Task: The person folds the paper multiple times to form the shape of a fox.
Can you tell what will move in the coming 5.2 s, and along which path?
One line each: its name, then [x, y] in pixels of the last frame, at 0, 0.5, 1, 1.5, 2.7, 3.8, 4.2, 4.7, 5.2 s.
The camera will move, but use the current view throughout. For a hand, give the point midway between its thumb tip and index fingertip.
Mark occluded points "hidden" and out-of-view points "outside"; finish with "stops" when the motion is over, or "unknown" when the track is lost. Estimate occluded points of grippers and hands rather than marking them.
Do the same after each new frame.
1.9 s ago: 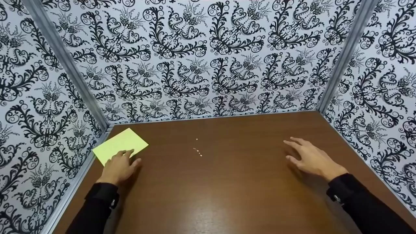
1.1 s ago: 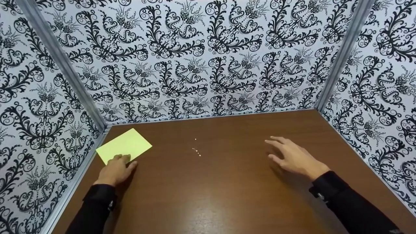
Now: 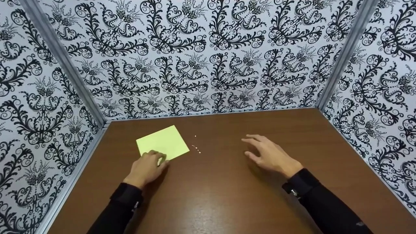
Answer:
yellow sheet of paper: [162, 144] [183, 147] [197, 150] [212, 156] [221, 163] [222, 166] stops
left hand: [168, 161] [187, 164] [201, 168] [213, 175] [216, 180] [214, 183] [213, 179] [212, 177] [211, 176]
right hand: [245, 148] [237, 149] [235, 151] [234, 155] [236, 165] [237, 169] [236, 171] [235, 176] [234, 177]

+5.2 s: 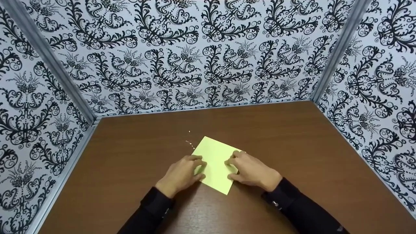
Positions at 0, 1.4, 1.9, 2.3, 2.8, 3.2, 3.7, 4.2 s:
left hand: [205, 173] [204, 170] [204, 171] [204, 164] [204, 148] [204, 144] stops
right hand: [229, 172] [226, 182] stops

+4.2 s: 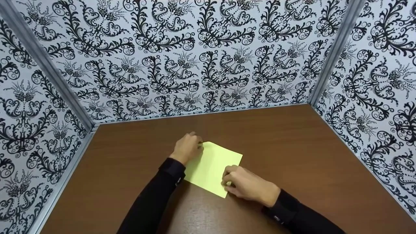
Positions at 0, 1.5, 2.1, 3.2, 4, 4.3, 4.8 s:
yellow sheet of paper: [211, 168] [211, 169] [216, 171] [220, 172] stops
left hand: [202, 148] [205, 151] [208, 165] [216, 186] stops
right hand: [224, 190] [226, 190] [228, 189] [229, 190] [234, 190] [236, 181] [233, 183]

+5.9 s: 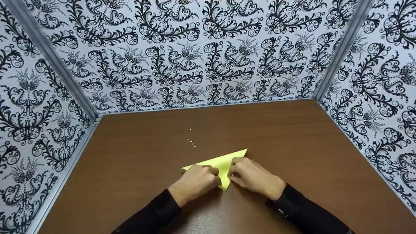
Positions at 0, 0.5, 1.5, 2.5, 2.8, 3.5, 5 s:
right hand: [231, 181] [231, 180] [231, 180] [232, 179] [230, 164] [216, 161] [215, 166]

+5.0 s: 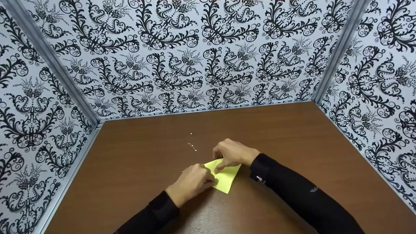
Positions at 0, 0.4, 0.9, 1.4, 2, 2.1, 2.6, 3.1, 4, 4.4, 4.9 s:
right hand: [217, 170] [221, 167] [221, 162] [220, 172] [223, 166] [222, 165] [217, 164] [219, 162] [225, 162] [228, 161] [229, 159]

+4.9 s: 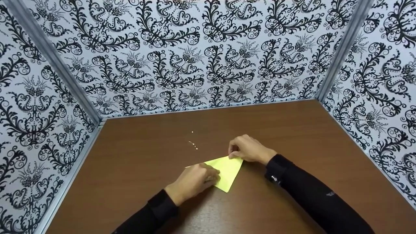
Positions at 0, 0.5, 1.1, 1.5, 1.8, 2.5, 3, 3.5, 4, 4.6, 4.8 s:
right hand: [230, 158] [241, 160] [241, 158] [240, 158] [239, 158] [227, 158] [222, 158] [236, 156] [251, 153] [248, 149] [237, 157]

